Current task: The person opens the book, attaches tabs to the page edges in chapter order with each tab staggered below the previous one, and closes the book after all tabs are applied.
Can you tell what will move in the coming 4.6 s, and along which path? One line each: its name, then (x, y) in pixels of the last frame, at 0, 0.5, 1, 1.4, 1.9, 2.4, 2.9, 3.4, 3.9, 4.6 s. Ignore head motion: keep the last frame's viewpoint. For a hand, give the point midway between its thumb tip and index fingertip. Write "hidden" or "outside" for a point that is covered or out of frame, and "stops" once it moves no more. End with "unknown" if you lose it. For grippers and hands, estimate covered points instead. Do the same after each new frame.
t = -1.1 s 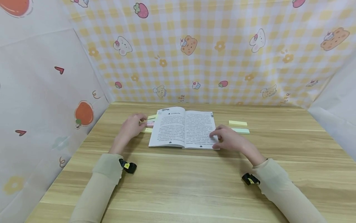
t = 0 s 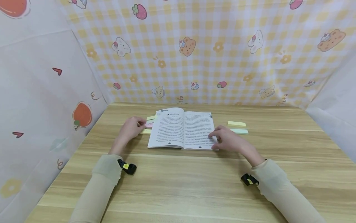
pink sticky tab pad: (149, 125) (149, 125) (147, 125) (146, 125) (146, 124) (144, 120) (143, 114) (146, 110) (149, 107) (159, 106)
left hand: (143, 125) (143, 126) (141, 126) (140, 126) (138, 126) (138, 123) (136, 118) (136, 115) (139, 112) (147, 113)

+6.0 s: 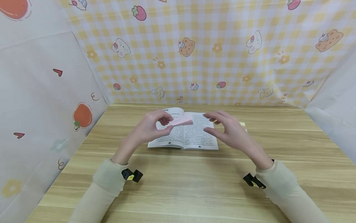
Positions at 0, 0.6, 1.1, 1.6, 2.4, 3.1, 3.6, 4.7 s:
pink sticky tab pad: (181, 122) (189, 128) (191, 132) (191, 133) (192, 136) (191, 132) (194, 130) (209, 126)
single pink tab with writing: (181, 120) (189, 126) (191, 131) (192, 132) (192, 134) (202, 121) (214, 111) (235, 101)
left hand: (170, 126) (177, 132) (180, 135) (180, 136) (181, 138) (180, 134) (182, 133) (198, 129)
right hand: (203, 124) (197, 129) (197, 133) (197, 133) (196, 135) (208, 122) (221, 113) (242, 103)

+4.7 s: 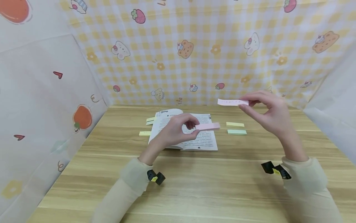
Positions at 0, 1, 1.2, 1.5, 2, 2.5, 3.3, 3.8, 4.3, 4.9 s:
pink sticky tab pad: (207, 126) (229, 129) (233, 129) (235, 131) (239, 135) (241, 138) (241, 140) stops
single pink tab with writing: (233, 102) (242, 100) (244, 98) (247, 98) (252, 97) (254, 96) (255, 96) (255, 96) (256, 96) (252, 97)
left hand: (197, 129) (218, 131) (222, 131) (225, 133) (230, 138) (234, 139) (233, 141) (232, 143) (231, 143) (233, 134)
right hand: (240, 104) (250, 102) (252, 101) (255, 100) (260, 99) (263, 97) (262, 98) (263, 98) (263, 98) (259, 99)

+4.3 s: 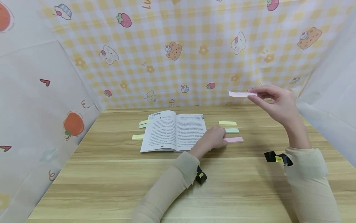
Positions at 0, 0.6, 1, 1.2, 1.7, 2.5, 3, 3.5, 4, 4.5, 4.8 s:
single pink tab with writing: (243, 94) (240, 96) (237, 96) (235, 97) (230, 99) (221, 104) (215, 110) (211, 115) (212, 120) (210, 123) (210, 123)
left hand: (223, 142) (224, 133) (222, 129) (220, 129) (213, 128) (204, 128) (200, 127) (198, 128) stops
right hand: (250, 96) (246, 97) (243, 97) (240, 98) (235, 99) (225, 105) (219, 110) (215, 115) (214, 119) (212, 123) (213, 123)

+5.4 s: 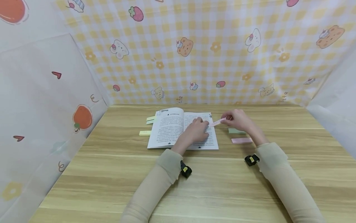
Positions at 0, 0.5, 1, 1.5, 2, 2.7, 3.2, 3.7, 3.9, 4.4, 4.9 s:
right hand: (220, 121) (221, 122) (220, 122) (220, 123) (221, 123) (222, 124) (221, 121) (214, 127) (213, 129) stops

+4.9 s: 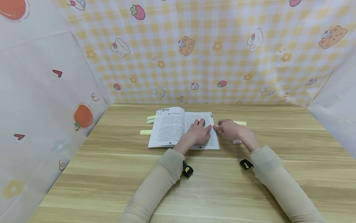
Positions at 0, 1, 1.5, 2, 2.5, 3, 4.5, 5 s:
left hand: (210, 129) (210, 130) (210, 131) (207, 131) (207, 126) (207, 125) (186, 126) (179, 129)
right hand: (216, 129) (214, 131) (213, 131) (211, 128) (210, 126) (211, 126) (210, 134) (210, 141)

